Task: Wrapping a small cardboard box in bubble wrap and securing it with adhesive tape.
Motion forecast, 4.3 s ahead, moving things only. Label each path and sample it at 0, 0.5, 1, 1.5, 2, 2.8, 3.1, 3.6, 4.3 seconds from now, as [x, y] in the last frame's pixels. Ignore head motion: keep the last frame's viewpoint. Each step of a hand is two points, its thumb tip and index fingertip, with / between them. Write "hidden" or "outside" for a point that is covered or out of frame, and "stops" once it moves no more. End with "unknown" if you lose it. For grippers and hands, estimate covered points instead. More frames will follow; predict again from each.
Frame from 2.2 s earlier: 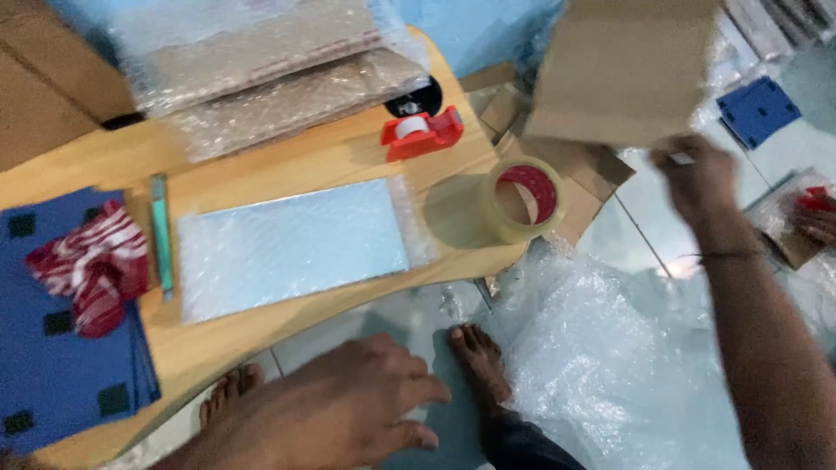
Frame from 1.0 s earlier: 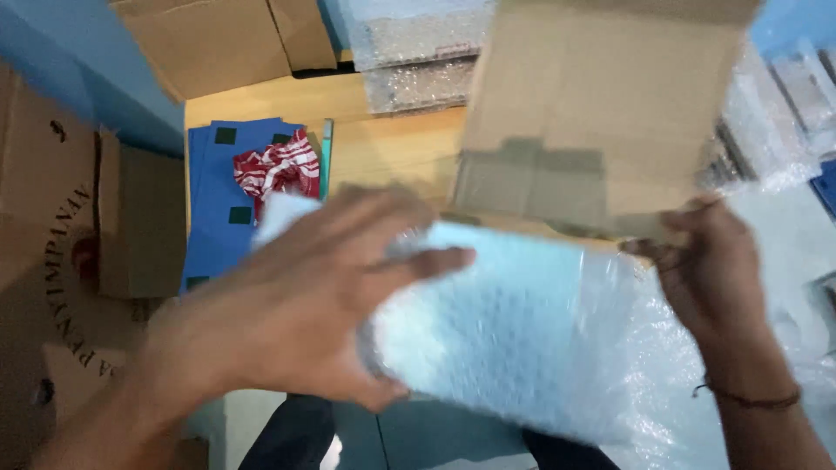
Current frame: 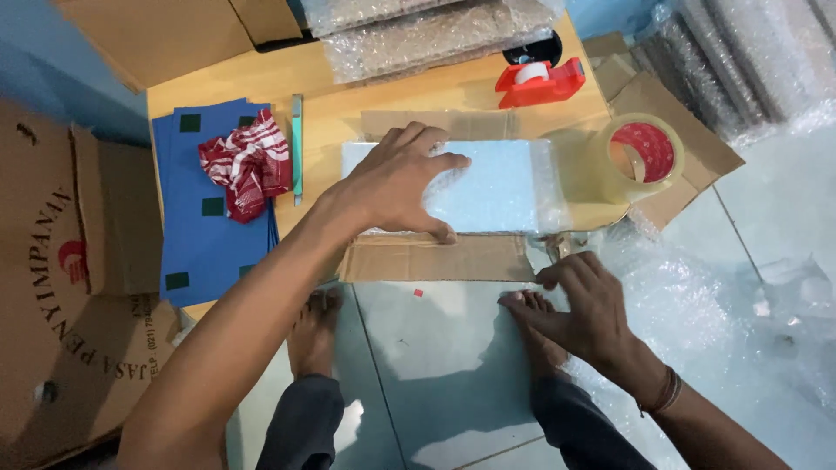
brown cardboard sheet: [441, 251] [441, 251] [444, 248] [444, 250] [445, 245] [440, 225] [441, 221] stops
bubble-wrapped light blue box: [455, 187] [454, 191] [444, 188] [444, 188] [440, 189] [437, 180] [435, 177] [438, 171] [439, 171]
left hand: [450, 247]/[463, 168] [427, 193]/[445, 175] [354, 247]/[382, 217] [336, 231]/[371, 224] [374, 294]/[382, 225] [391, 239]/[378, 217] [390, 236]/[390, 214] [399, 263]/[394, 205] [425, 238]/[407, 182]
right hand: [516, 294]/[540, 277] [522, 241]/[498, 213] [506, 248]/[492, 213] [506, 246]/[486, 211] [503, 236]/[488, 207] [490, 220]/[522, 181] [486, 224]/[500, 185] [480, 227]/[485, 203] [466, 240]/[476, 208]

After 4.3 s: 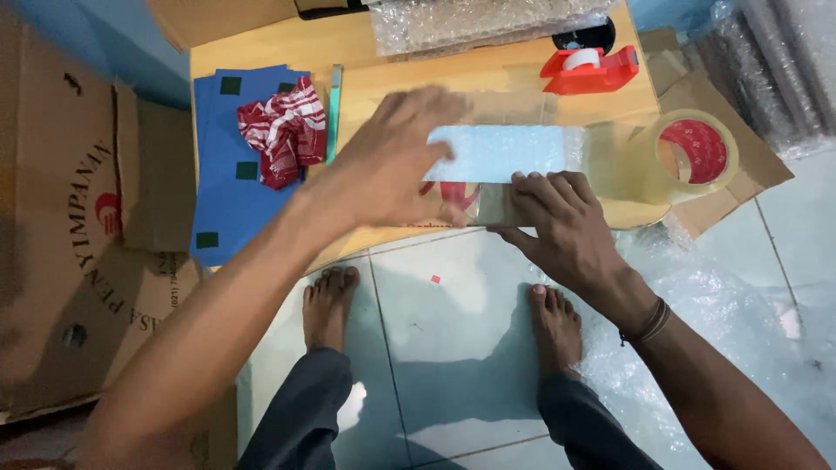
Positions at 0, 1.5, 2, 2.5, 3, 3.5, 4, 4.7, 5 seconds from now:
brown cardboard sheet: [475, 202] [479, 197] [467, 198] [470, 197] [483, 206] [499, 204] [518, 203] [469, 108] [469, 108]
bubble-wrapped light blue box: [478, 154] [487, 164] [476, 164] [490, 171] [506, 166] [504, 166] [514, 159] [456, 153] [456, 153]
roll of clear packing tape: [683, 157] [683, 157] [683, 157] [683, 157] [683, 157] [680, 164] [742, 165] [626, 222] [616, 230]
left hand: [456, 222]/[443, 163] [464, 187]/[456, 159] [462, 190]/[470, 131] [489, 153]/[493, 125] [523, 141]/[485, 142] [519, 142]/[501, 132] [555, 136]/[547, 99] [595, 213]/[646, 137] [603, 211]/[635, 149]
right hand: [497, 228]/[511, 196] [475, 205]/[510, 105] [477, 200]/[501, 127] [475, 202]/[503, 131] [488, 194]/[515, 134] [647, 203]/[681, 185] [806, 164]/[771, 191] [654, 292]/[644, 266] [642, 300]/[617, 274]

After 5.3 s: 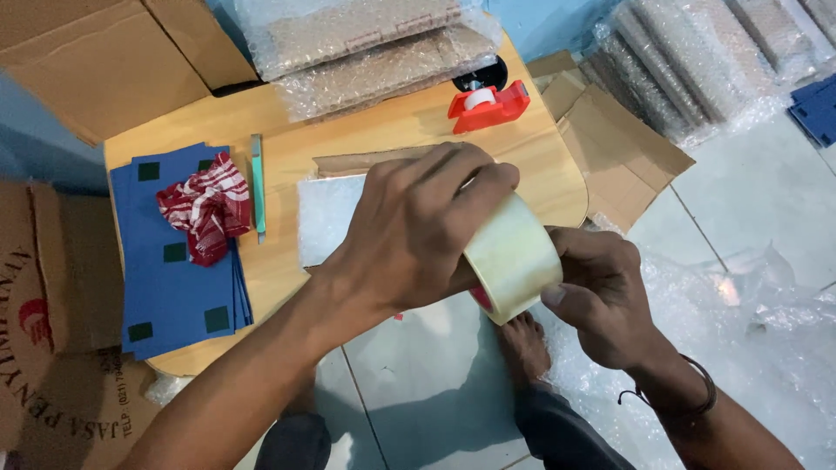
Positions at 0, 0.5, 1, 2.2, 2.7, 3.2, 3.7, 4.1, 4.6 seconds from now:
roll of clear packing tape: [509, 255] [517, 270] [514, 272] [531, 253] [528, 272] [526, 278] [534, 271] [540, 254] [539, 243]
left hand: [507, 229]/[507, 179] [508, 218]/[510, 182] [513, 224]/[504, 191] [513, 345]/[541, 175] [530, 289]/[537, 212] [503, 277]/[528, 209] [525, 309]/[526, 215] [539, 314]/[545, 222] [534, 275]/[541, 259]
right hand: [556, 303]/[536, 293] [552, 309]/[513, 286] [550, 310]/[508, 290] [595, 246]/[594, 305] [556, 287]/[584, 301] [545, 279]/[584, 300] [580, 267]/[614, 282] [593, 263]/[618, 292] [590, 255]/[601, 291]

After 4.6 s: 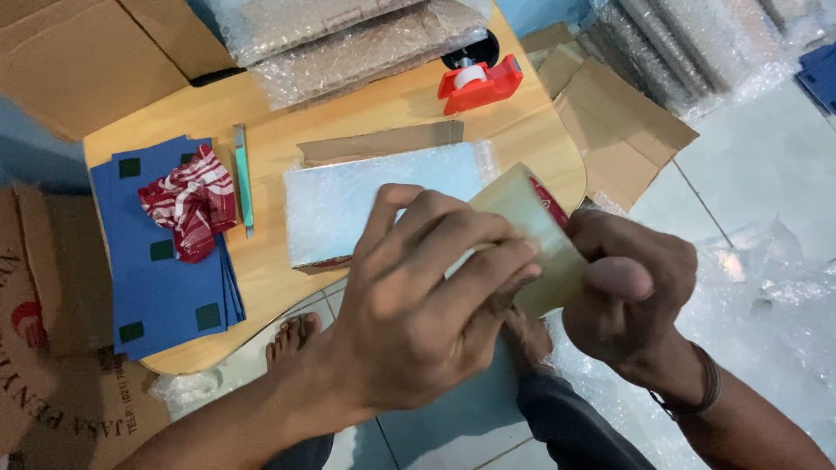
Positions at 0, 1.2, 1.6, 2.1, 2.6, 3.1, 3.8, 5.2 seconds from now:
roll of clear packing tape: [532, 235] [565, 236] [561, 240] [564, 238] [550, 250] [543, 247] [540, 252] [533, 251]
left hand: [527, 270]/[533, 252] [530, 323]/[524, 282] [538, 313]/[518, 312] [540, 305]/[518, 299] [502, 248]/[478, 276] [510, 302]/[503, 239] [501, 274]/[495, 255] [472, 286]/[504, 262]
right hand: [587, 246]/[600, 283] [632, 310]/[659, 304] [595, 284]/[639, 323] [612, 267]/[641, 303] [602, 265]/[625, 302] [617, 300]/[614, 321] [631, 307]/[575, 281] [611, 247]/[604, 302]

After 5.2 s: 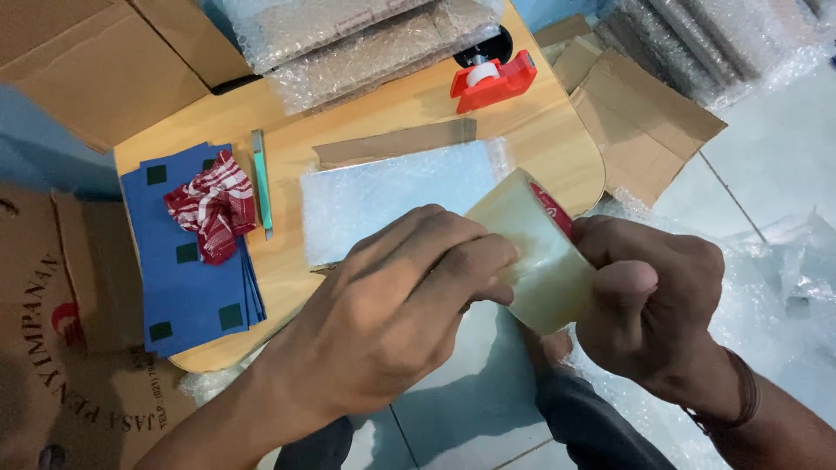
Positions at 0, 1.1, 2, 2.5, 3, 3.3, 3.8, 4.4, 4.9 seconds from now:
roll of clear packing tape: [536, 248] [525, 244] [527, 257] [536, 296] [528, 301] [523, 301] [515, 304] [518, 297] [516, 297]
left hand: [474, 284]/[504, 259] [507, 267]/[510, 252] [483, 226]/[478, 219] [469, 236]/[478, 260] [451, 268]/[448, 271] [459, 264]/[454, 271] [396, 211]/[473, 209] [479, 277]/[485, 247] [483, 293]/[472, 263]
right hand: [617, 243]/[612, 299] [596, 251]/[574, 276] [631, 263]/[595, 302] [656, 297]/[608, 319] [656, 315]/[612, 338] [642, 312]/[589, 320] [610, 301]/[622, 313] [597, 294]/[574, 309] [594, 282]/[574, 303]

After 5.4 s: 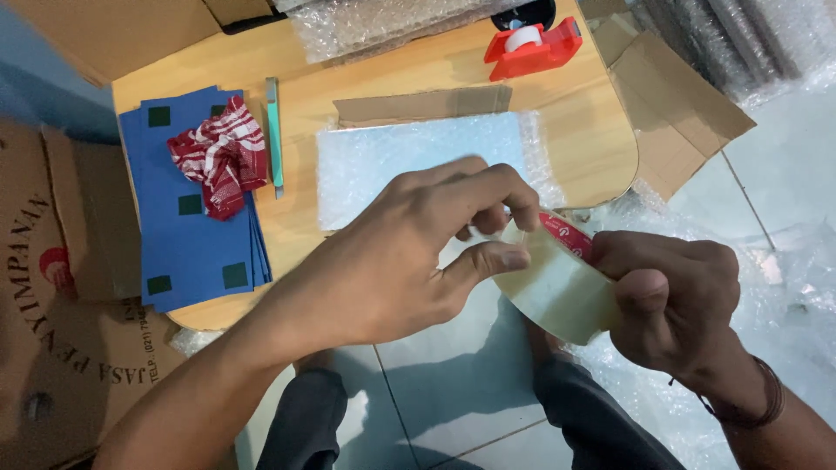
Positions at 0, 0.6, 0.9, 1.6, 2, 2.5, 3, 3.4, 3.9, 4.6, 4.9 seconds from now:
roll of clear packing tape: [555, 277] [556, 272] [554, 271] [570, 301] [550, 290] [549, 307] [545, 313] [529, 294] [499, 287] [502, 320] [546, 297]
left hand: [518, 253]/[522, 228] [502, 261]/[519, 235] [506, 252]/[529, 222] [466, 217]/[459, 230] [461, 235]/[470, 235] [447, 232]/[451, 234] [420, 275]/[420, 275] [384, 324]/[378, 324] [439, 269]/[441, 253] [431, 267]/[456, 253] [389, 310]/[406, 292]
right hand: [635, 267]/[604, 292] [624, 264]/[594, 284] [626, 259]/[598, 286] [624, 351]/[627, 342] [604, 359]/[589, 308] [568, 369]/[587, 344] [572, 391]/[594, 370] [562, 368]/[568, 332] [525, 328]/[536, 277] [504, 311]/[504, 313] [559, 285]/[557, 274]

